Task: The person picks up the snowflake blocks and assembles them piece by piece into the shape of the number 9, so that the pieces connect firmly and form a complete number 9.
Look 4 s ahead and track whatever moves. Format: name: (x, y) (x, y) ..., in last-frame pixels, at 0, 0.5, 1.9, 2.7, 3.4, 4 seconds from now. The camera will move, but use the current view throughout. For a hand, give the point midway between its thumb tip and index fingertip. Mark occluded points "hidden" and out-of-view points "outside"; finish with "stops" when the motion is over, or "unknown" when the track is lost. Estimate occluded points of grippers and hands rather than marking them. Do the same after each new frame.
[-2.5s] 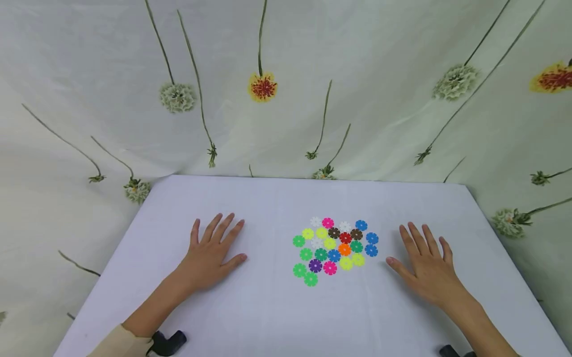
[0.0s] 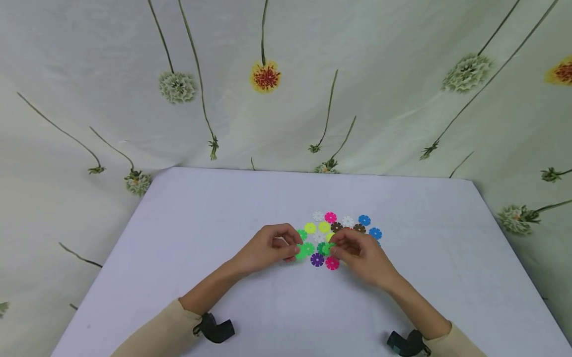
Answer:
light green snowflake block: (301, 253) (307, 248) (309, 251) (305, 243) (301, 238) (295, 238)
light green snowflake block: (327, 249) (323, 245) (316, 251) (311, 243) (309, 242) (304, 237)
right hand: (319, 249) (314, 244) (308, 253) (319, 251) (321, 262) (320, 255)

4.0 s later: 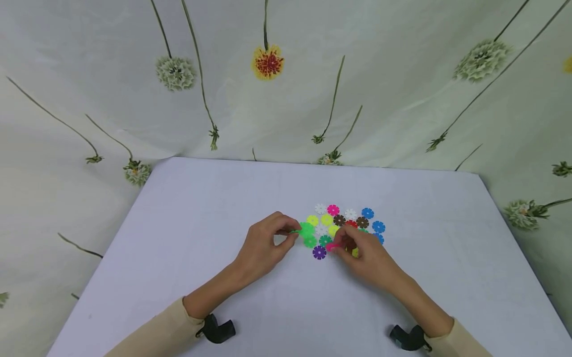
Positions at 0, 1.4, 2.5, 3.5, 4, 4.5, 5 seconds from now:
light green snowflake block: (298, 232) (304, 235) (303, 259) (291, 260) stops
light green snowflake block: (307, 231) (313, 235) (312, 252) (299, 252) stops
pink snowflake block: (332, 247) (323, 235) (322, 246) (308, 243) stops
purple snowflake block: (319, 253) (319, 253) (319, 253) (319, 253) (319, 254) (325, 242) (325, 243)
left hand: (287, 234) (295, 238) (301, 245) (286, 244) stops
right hand: (322, 249) (312, 240) (312, 249) (308, 254) (308, 253) (316, 240) (317, 238)

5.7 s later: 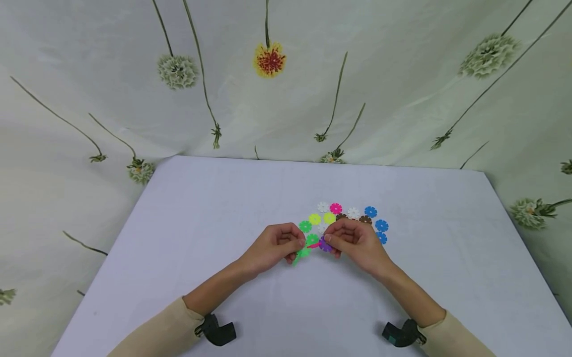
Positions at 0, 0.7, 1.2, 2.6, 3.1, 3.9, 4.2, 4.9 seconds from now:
light green snowflake block: (296, 261) (294, 260) (300, 267) (301, 281) (299, 282) (300, 281) (300, 280) (300, 285)
light green snowflake block: (304, 253) (301, 252) (304, 256) (295, 268) stops
pink snowflake block: (314, 246) (309, 244) (310, 247) (297, 256) (295, 256) (296, 255) (298, 255) (300, 260)
purple snowflake block: (325, 244) (322, 242) (319, 237) (302, 244) (300, 245) (300, 244) (302, 243) (305, 250)
right hand: (315, 238) (311, 238) (314, 235) (310, 235) (301, 241) (308, 235) (308, 237) (307, 244)

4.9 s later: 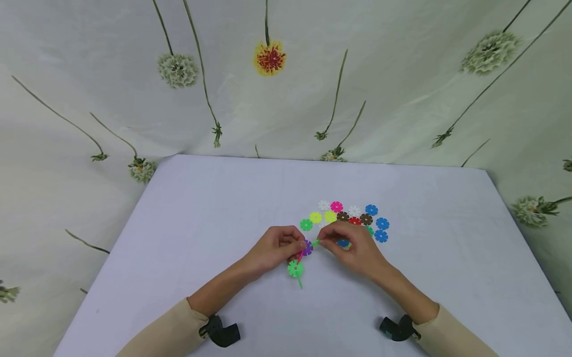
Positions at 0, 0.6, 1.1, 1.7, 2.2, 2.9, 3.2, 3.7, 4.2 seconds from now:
right hand: (307, 242) (303, 243) (317, 240) (318, 239) (319, 231) (311, 229) (310, 232) (310, 233) (311, 237)

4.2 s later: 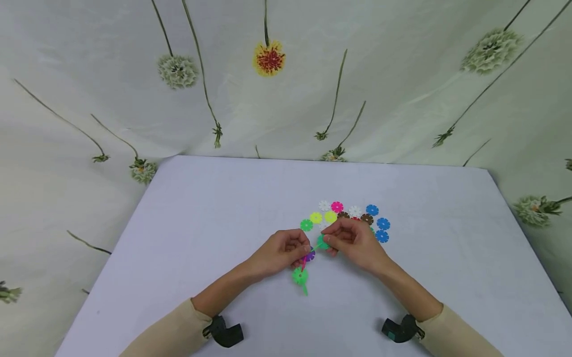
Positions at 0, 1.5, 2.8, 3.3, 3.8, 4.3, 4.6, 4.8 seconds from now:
light green snowflake block: (305, 290) (319, 303) (321, 303) (319, 307) (325, 308) (328, 310) (332, 300) (335, 296)
light green snowflake block: (300, 277) (307, 295) (310, 295) (307, 298) (312, 301) (314, 303) (320, 295) (322, 292)
pink snowflake block: (304, 265) (304, 283) (307, 283) (305, 286) (309, 289) (310, 292) (314, 284) (316, 282)
purple snowflake block: (308, 255) (300, 270) (303, 270) (301, 272) (304, 276) (304, 279) (306, 273) (307, 271)
light green snowflake block: (315, 249) (302, 258) (305, 258) (304, 260) (305, 264) (305, 266) (306, 261) (305, 259)
teal green snowflake block: (323, 243) (308, 247) (310, 248) (309, 250) (311, 254) (310, 257) (309, 249) (307, 248)
blue snowflake block: (343, 239) (343, 239) (323, 242) (319, 245) (317, 248) (315, 251) (316, 239) (314, 238)
right hand: (312, 238) (333, 240) (316, 240) (311, 244) (311, 249) (309, 250) (319, 243) (331, 245)

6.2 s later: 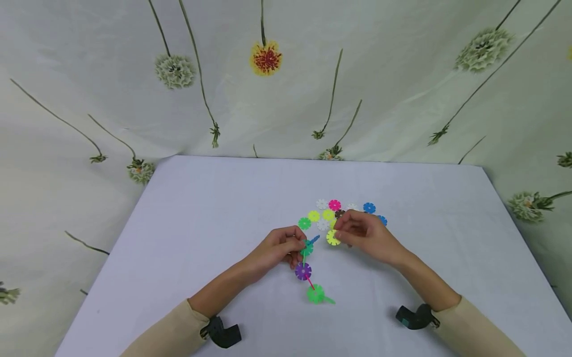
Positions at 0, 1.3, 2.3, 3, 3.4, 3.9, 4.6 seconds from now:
light green snowflake block: (329, 300) (323, 309) (350, 304) stops
light green snowflake block: (316, 294) (309, 301) (338, 307) (330, 309) stops
pink snowflake block: (310, 283) (306, 288) (330, 301) (320, 302) stops
purple snowflake block: (303, 271) (300, 275) (318, 295) (309, 295) stops
light green snowflake block: (303, 259) (303, 264) (313, 284) (304, 284) stops
teal green snowflake block: (307, 249) (309, 254) (307, 272) (299, 272) stops
blue snowflake block: (315, 239) (316, 247) (310, 261) (302, 260) stops
yellow snowflake block: (333, 237) (326, 241) (313, 248) (305, 248) stops
white snowflake block: (323, 225) (323, 225) (323, 225) (323, 225) (323, 225) (317, 229) (313, 239)
right hand: (325, 233) (317, 238) (311, 238) (312, 223) (311, 225) (310, 226) (307, 239)

